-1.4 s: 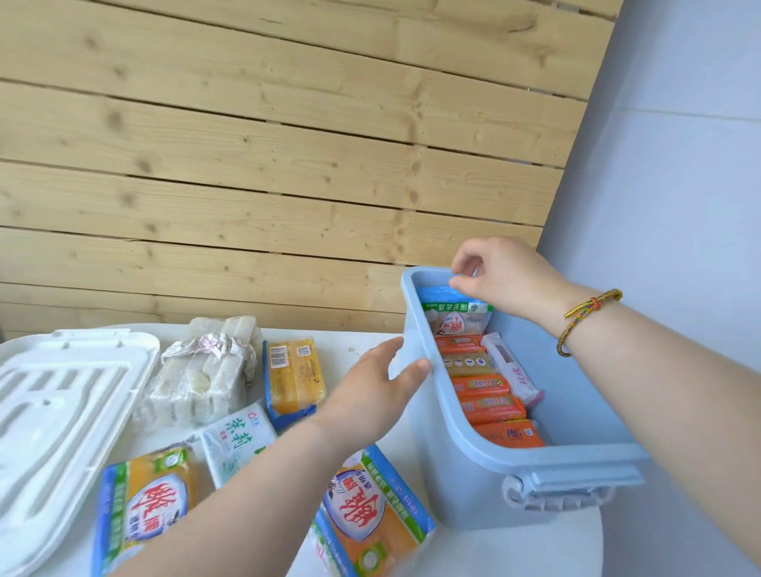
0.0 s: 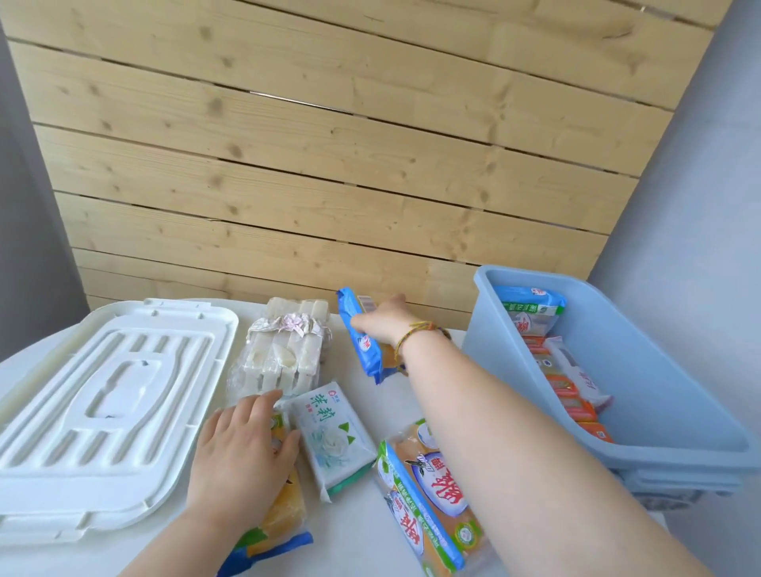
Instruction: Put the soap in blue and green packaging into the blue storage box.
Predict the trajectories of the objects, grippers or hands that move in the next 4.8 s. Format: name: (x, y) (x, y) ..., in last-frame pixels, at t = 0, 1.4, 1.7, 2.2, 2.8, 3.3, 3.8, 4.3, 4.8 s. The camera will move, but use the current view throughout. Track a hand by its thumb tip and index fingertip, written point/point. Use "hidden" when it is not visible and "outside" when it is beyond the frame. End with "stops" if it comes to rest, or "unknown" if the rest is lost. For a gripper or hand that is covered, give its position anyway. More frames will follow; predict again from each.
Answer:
yellow soap in blue-edged wrapper: (369, 335) (524, 325) (524, 326) (537, 328) (548, 321) stops
yellow soap in blue and green wrapper: (268, 500) (259, 456) (259, 456) (259, 456) (263, 481) (250, 475) (369, 334) (598, 338) (534, 344)
left hand: (294, 415)/(279, 375) (541, 359)/(513, 315) (541, 359)/(513, 311) (553, 357)/(497, 319) (201, 478)/(192, 441) (215, 509)/(222, 463) (354, 384)/(329, 328) (569, 373)/(551, 351) (555, 375)/(544, 343)
right hand: (355, 326)/(381, 312) (522, 344)/(504, 282) (527, 328)/(512, 292) (534, 323)/(533, 284) (307, 468)/(312, 501) (249, 480)/(271, 453) (389, 352)/(395, 285) (620, 345)/(584, 299) (553, 346)/(529, 316)

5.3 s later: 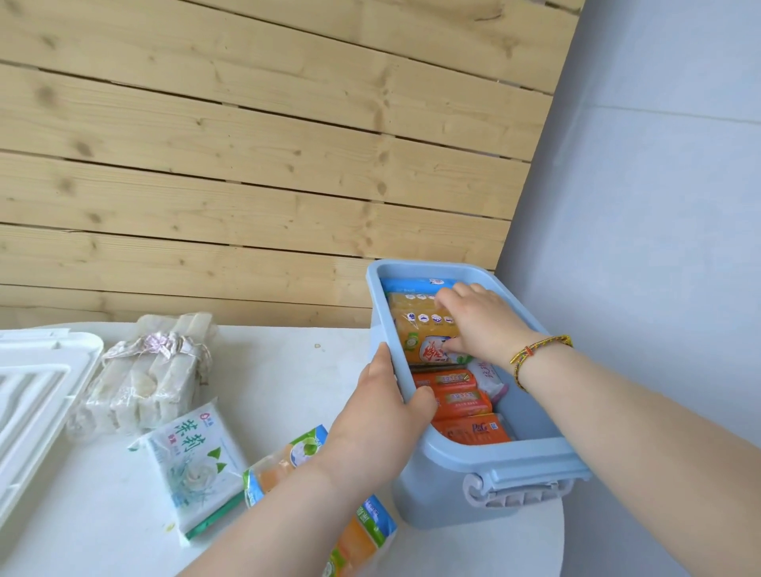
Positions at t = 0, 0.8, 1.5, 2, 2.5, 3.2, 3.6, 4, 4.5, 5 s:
double soap pack in blue and green wrapper: (321, 502) (321, 502) (289, 509) (483, 288) (452, 385) (439, 378) (456, 381) (463, 379) stops
soap in white floral wrapper: (197, 468) (197, 468) (197, 468) (197, 468) (197, 468) (197, 468) (197, 468) (197, 468) (193, 479) (405, 357)
left hand: (427, 376)/(422, 348) (261, 448)/(263, 406) (186, 495)/(230, 481) (334, 350)/(339, 325) (422, 358)/(385, 314) (419, 357)/(386, 310) (373, 369)/(365, 339) (143, 500)/(117, 461) (146, 528)/(182, 479) (346, 413)/(350, 355)
right hand: (433, 340)/(432, 301) (305, 504)/(277, 463) (253, 541)/(300, 404) (485, 335)/(481, 184) (466, 416)/(406, 325) (443, 392)/(397, 332) (430, 344)/(412, 312) (204, 462)/(234, 423) (192, 456)/(223, 430) (395, 319)/(436, 227)

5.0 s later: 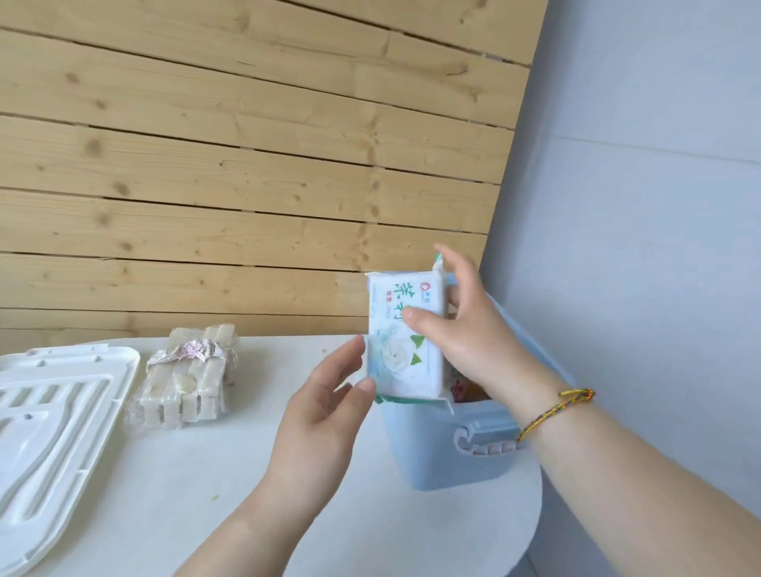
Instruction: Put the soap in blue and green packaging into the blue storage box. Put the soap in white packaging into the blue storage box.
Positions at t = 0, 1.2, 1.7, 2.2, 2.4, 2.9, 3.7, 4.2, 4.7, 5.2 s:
soap in white floral wrapper: (407, 335) (477, 335) (475, 319) stops
tied bundle of white soap bars: (185, 376) (185, 376) (185, 376) (185, 376) (193, 371) (204, 376) (212, 366) (279, 363) (417, 346) (477, 364)
left hand: (367, 375)/(369, 331) (433, 369)/(459, 341) (443, 364)/(463, 352) (132, 406)/(124, 372) (152, 370)/(144, 360) (178, 364)/(177, 372) (198, 365)/(231, 359) (281, 372)/(298, 372) (449, 289)/(464, 300) (431, 297)/(441, 301)
right hand: (398, 308)/(424, 241) (458, 304)/(456, 304) (469, 274)/(453, 274) (213, 361)/(240, 345) (196, 351)/(232, 354) (165, 352)/(203, 359) (184, 348)/(234, 315) (307, 362)/(371, 260) (451, 378)/(401, 250) (508, 379)/(449, 313)

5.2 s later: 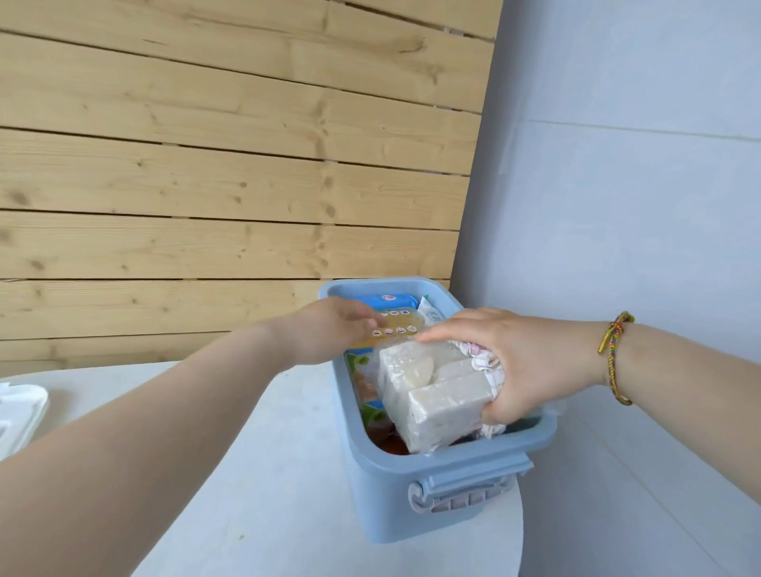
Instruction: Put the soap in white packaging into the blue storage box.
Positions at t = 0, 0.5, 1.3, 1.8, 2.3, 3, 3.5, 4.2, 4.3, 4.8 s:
tied bundle of white soap bars: (438, 393) (428, 400) (409, 352) (343, 302) (298, 290) (302, 291) (305, 292) stops
clear soap pack with blue and green bands: (385, 302) (385, 302) (385, 302) (385, 302) (385, 302) (394, 282) (416, 296) (443, 340) (472, 340) (471, 379)
left hand: (379, 315)/(396, 317) (376, 357)/(394, 339) (408, 416)/(394, 260) (355, 340)/(350, 246) (298, 320)/(281, 272) (299, 319)/(282, 270) (301, 311)/(290, 268) stops
right hand: (471, 415)/(400, 335) (453, 430)/(388, 346) (439, 383)/(386, 288) (363, 334)/(314, 253) (418, 299)/(410, 301) (419, 254)/(414, 274) (443, 244)/(454, 252) (452, 341)/(437, 284) (478, 332)/(442, 279) (473, 383)/(453, 336)

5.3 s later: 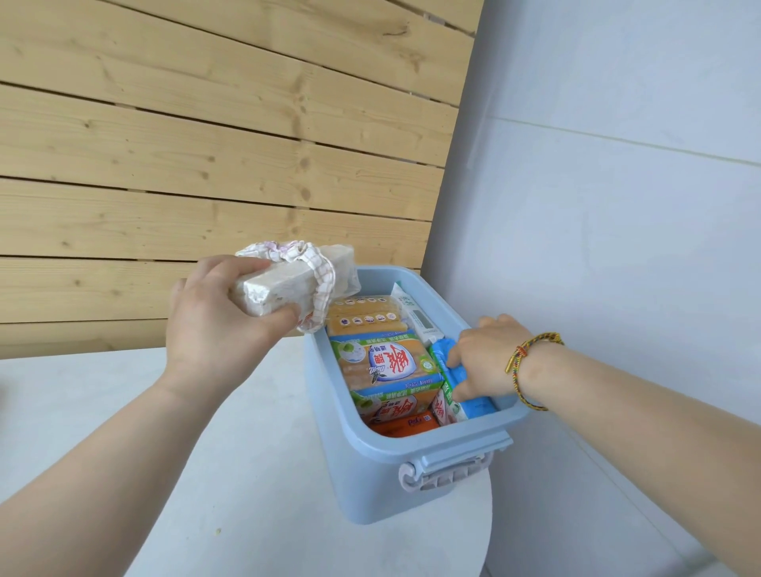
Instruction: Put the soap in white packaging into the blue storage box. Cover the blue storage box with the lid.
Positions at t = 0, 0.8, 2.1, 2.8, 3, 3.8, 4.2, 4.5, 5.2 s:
double soap pack in blue and green wrapper: (386, 374) (363, 351) hidden (375, 332) stops
tied bundle of white soap bars: (296, 283) (300, 284) (401, 369) (411, 379) (408, 382) (399, 395) (398, 398) (388, 387) (408, 384)
clear soap pack with blue and green bands: (459, 383) hidden (445, 346) stops
left hand: (294, 304)/(276, 260) (304, 312)/(284, 267) (412, 394)/(423, 331) (417, 408)/(402, 313) (411, 372)/(394, 328) (391, 425)/(394, 359) (395, 428)/(395, 370) (355, 403)/(361, 355) outside
right hand: (438, 393)/(449, 368) (375, 370)/(354, 311) (410, 411)/(375, 325) (439, 413)/(387, 329) (439, 415)/(382, 328) (393, 378)/(375, 343) (394, 386)/(378, 349) (390, 366)/(368, 342) outside

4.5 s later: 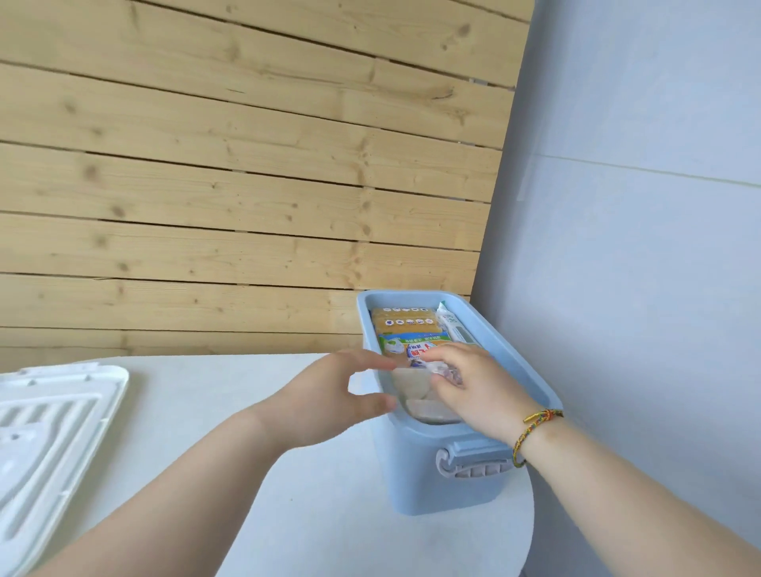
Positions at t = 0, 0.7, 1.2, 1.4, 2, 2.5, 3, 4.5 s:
tied bundle of white soap bars: (428, 390) (445, 389) (445, 389) (445, 389) (445, 389) (445, 389) hidden hidden
white plastic lid: (30, 452) (30, 452) (29, 437) (59, 354) (327, 307) (436, 296) (442, 342) (362, 364)
blue storage box: (446, 404) (446, 404) (446, 404) (446, 404) (446, 404) (446, 404) (446, 404) (363, 442)
left hand: (396, 392)/(404, 357) outside outside outside (316, 246)/(327, 219) (402, 306)/(402, 315) (386, 338)/(392, 351) (386, 406)/(385, 420)
right hand: (428, 370)/(411, 351) (59, 515)/(101, 478) (29, 499)/(88, 445) outside/(39, 396) (332, 329)/(325, 297) (507, 321)/(519, 297) (515, 387)/(529, 386) (475, 412)/(473, 427)

